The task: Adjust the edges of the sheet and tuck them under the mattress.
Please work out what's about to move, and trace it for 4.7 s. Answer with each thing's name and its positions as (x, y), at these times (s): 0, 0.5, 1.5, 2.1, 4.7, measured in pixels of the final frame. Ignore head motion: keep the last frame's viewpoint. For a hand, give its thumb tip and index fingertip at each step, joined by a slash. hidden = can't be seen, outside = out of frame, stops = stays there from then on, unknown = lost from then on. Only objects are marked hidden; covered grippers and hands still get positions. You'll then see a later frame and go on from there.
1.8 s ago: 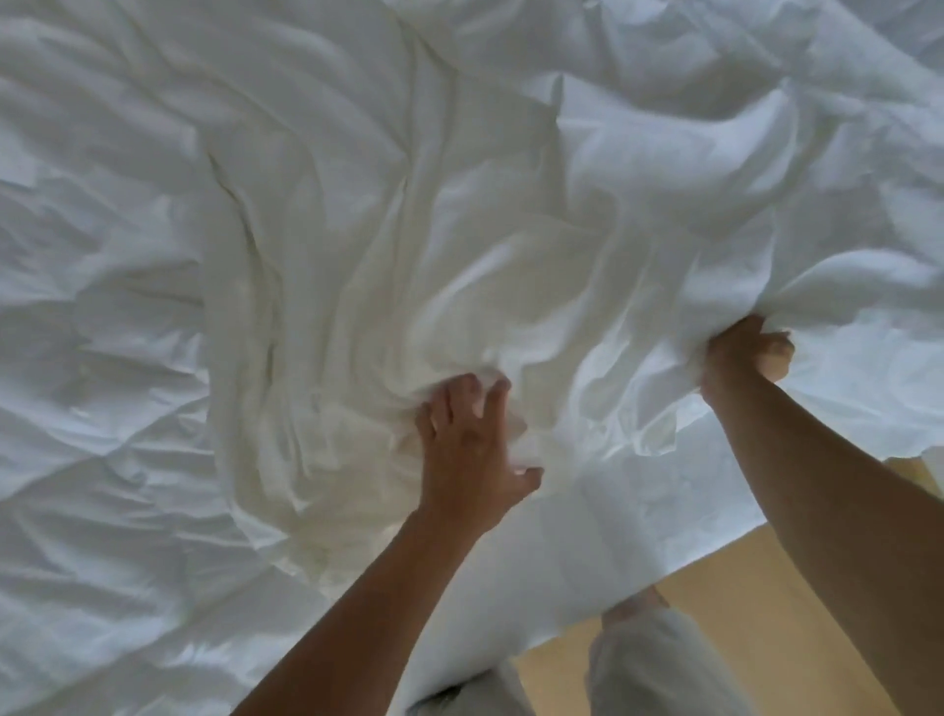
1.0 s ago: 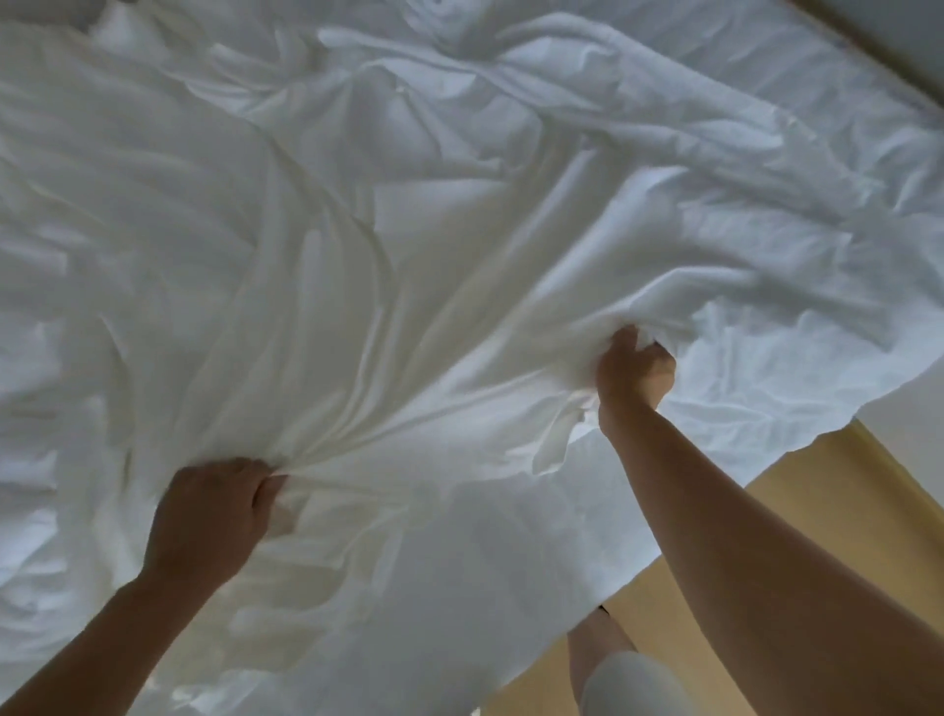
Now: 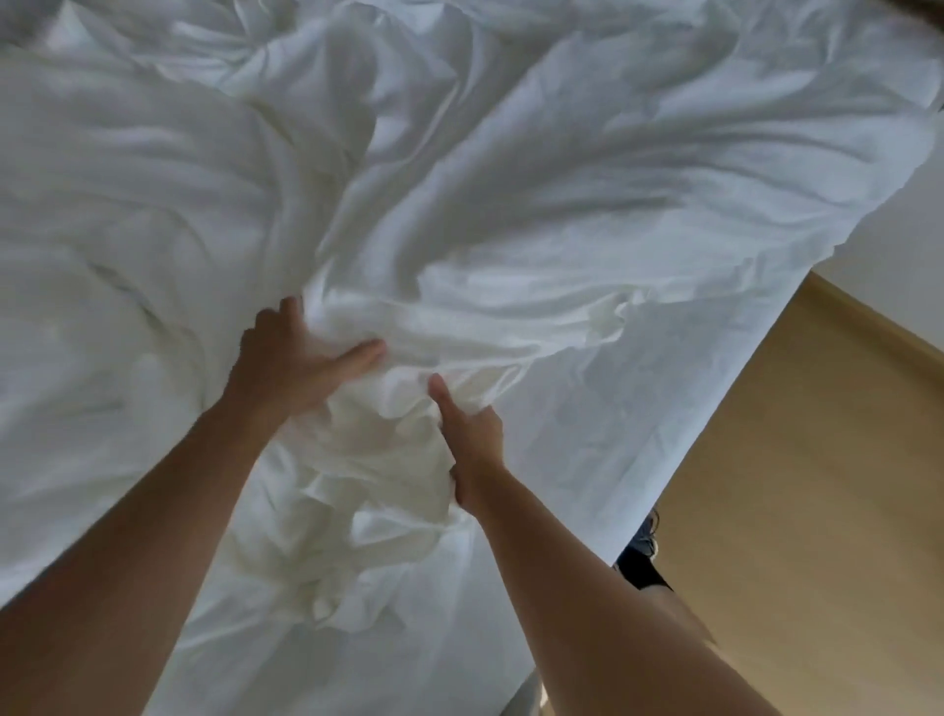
white sheet (duvet cover): (413, 251) (400, 299) (419, 341) (399, 332) (398, 358)
left hand: (381, 342)/(301, 320) (392, 549)/(366, 500) (369, 406)/(380, 419) (476, 568)/(423, 537) (369, 564)/(388, 533)
right hand: (430, 378)/(435, 395) (463, 474)/(454, 453) (439, 423)/(427, 441) (441, 374)/(447, 372) (429, 358)/(442, 366)

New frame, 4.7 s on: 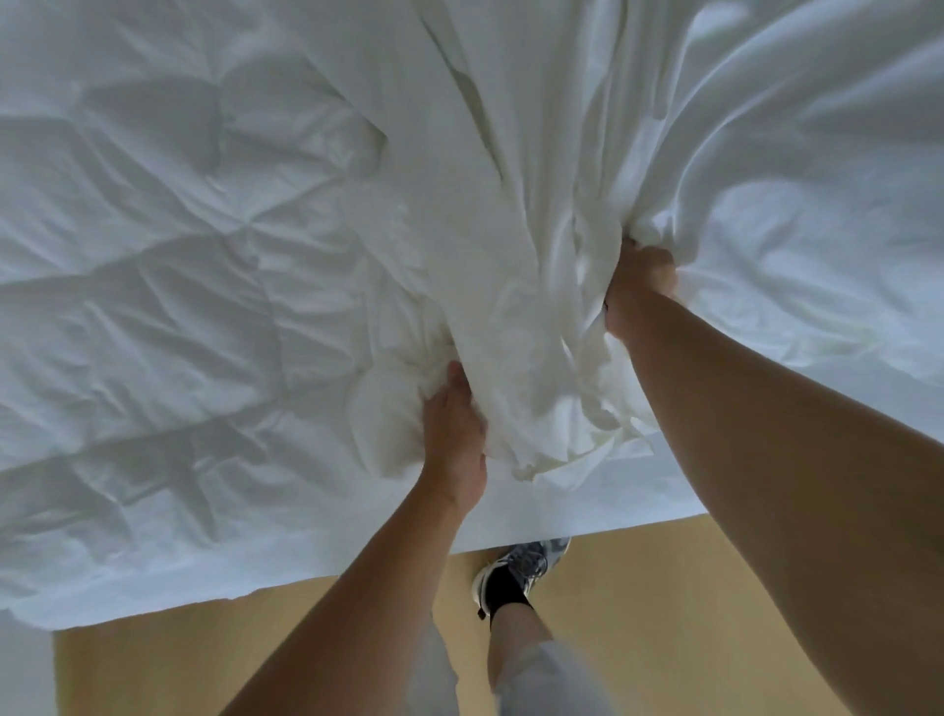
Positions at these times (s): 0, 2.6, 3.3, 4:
white sheet (duvet cover): (605, 207) (488, 273) (366, 325) (385, 352)
left hand: (466, 361)/(492, 350) (321, 460)/(323, 466) (229, 513)/(219, 580) (215, 485)/(195, 455)
right hand: (623, 232)/(620, 252) (660, 276)/(692, 285) (414, 335)/(487, 367) (317, 521)/(302, 531)

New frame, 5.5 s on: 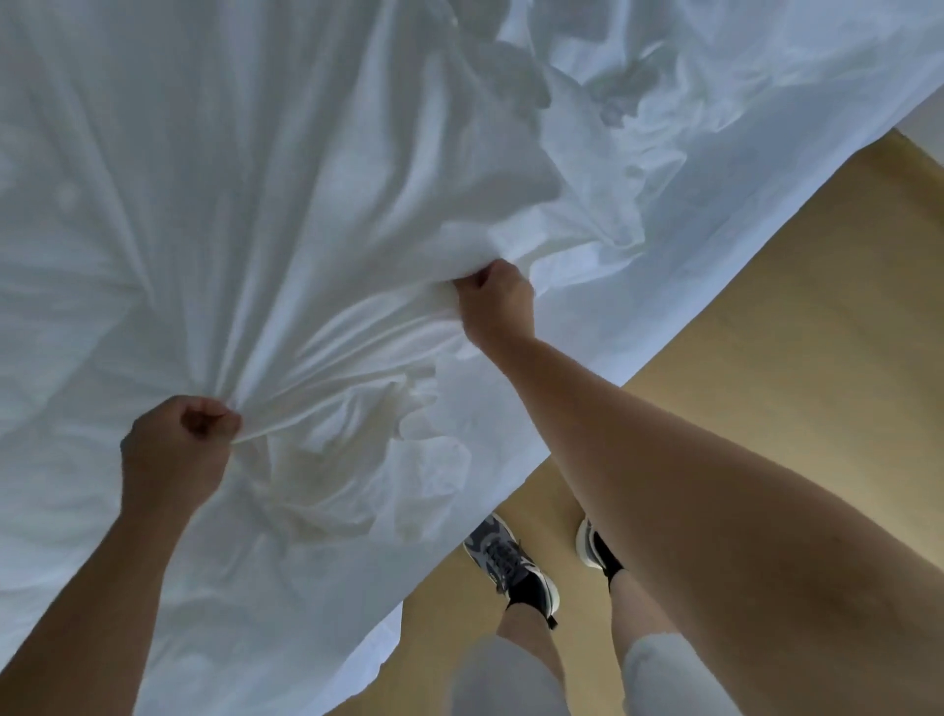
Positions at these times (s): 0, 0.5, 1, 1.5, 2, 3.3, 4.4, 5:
white sheet (duvet cover): (398, 221) (408, 217) (361, 212) (408, 180) (484, 98) (542, 35) outside outside
left hand: (236, 424)/(226, 420) (359, 287)/(354, 289) (359, 257)/(333, 233) (346, 284)/(338, 287) (411, 228)/(419, 221) (595, 202)/(602, 190) outside outside
right hand: (458, 271)/(474, 278) (422, 348)/(432, 356) (467, 297)/(467, 306) (580, 188)/(606, 211) (554, 234)/(559, 260) (732, 142)/(727, 168) outside outside

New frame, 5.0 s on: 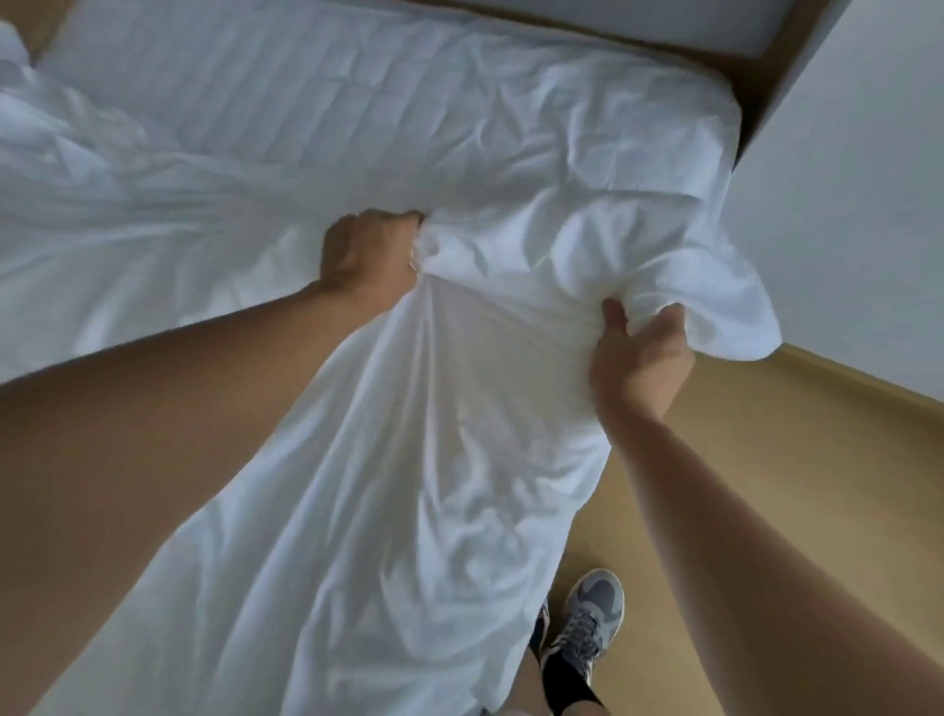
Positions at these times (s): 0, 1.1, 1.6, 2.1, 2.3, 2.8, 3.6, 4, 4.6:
white sheet (duvet cover): (369, 384) (261, 473) (230, 602) outside outside outside outside outside outside
left hand: (401, 265)/(404, 244) (386, 537)/(358, 504) outside/(345, 697) outside outside outside outside outside outside
right hand: (618, 305)/(642, 328) (476, 552)/(480, 558) (539, 672)/(474, 630) outside outside outside outside outside outside

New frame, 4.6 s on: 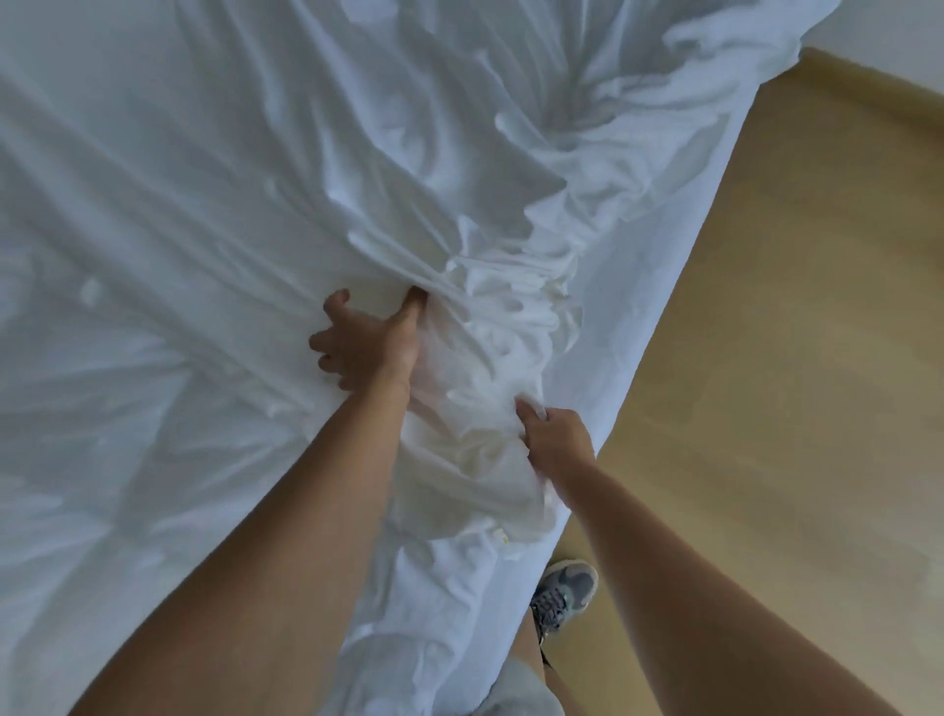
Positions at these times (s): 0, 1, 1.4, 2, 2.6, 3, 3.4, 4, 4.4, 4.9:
white sheet (duvet cover): (413, 207) (417, 207) (412, 216) (424, 250) (443, 292) (420, 256) (463, 214) (419, 270) (362, 345) (313, 424)
left hand: (423, 284)/(351, 294) (496, 354)/(456, 323) (450, 373)/(427, 384) (461, 412)/(452, 408) (398, 418)/(417, 403) (403, 386)/(445, 356) (485, 397)/(523, 402) (371, 618)/(436, 605) (335, 654)/(392, 666) outside
right hand: (517, 404)/(521, 434) (521, 193)/(595, 213) (543, 244)/(577, 263) (532, 415)/(561, 392) (535, 520)/(526, 520) (475, 297)/(525, 321) (481, 286)/(508, 289) (531, 231)/(538, 231) (387, 441)/(391, 390) (414, 536)/(435, 504)

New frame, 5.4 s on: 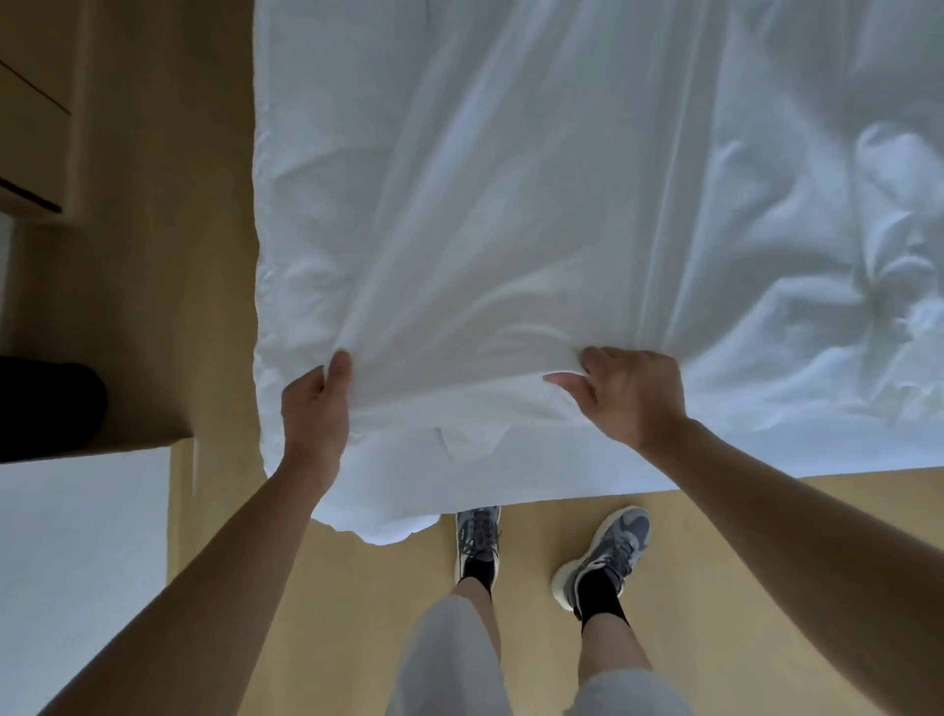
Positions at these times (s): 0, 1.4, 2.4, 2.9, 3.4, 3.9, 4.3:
white sheet (duvet cover): (619, 229) (732, 207) (817, 216) (867, 230) outside outside outside
left hand: (349, 353)/(329, 404) (632, 350)/(635, 345) (748, 371)/(790, 311) (779, 448)/(781, 432) (833, 447)/(858, 424) outside outside
right hand: (557, 365)/(607, 381) (717, 385)/(711, 384) (813, 374)/(805, 387) (869, 412)/(861, 430) outside outside outside

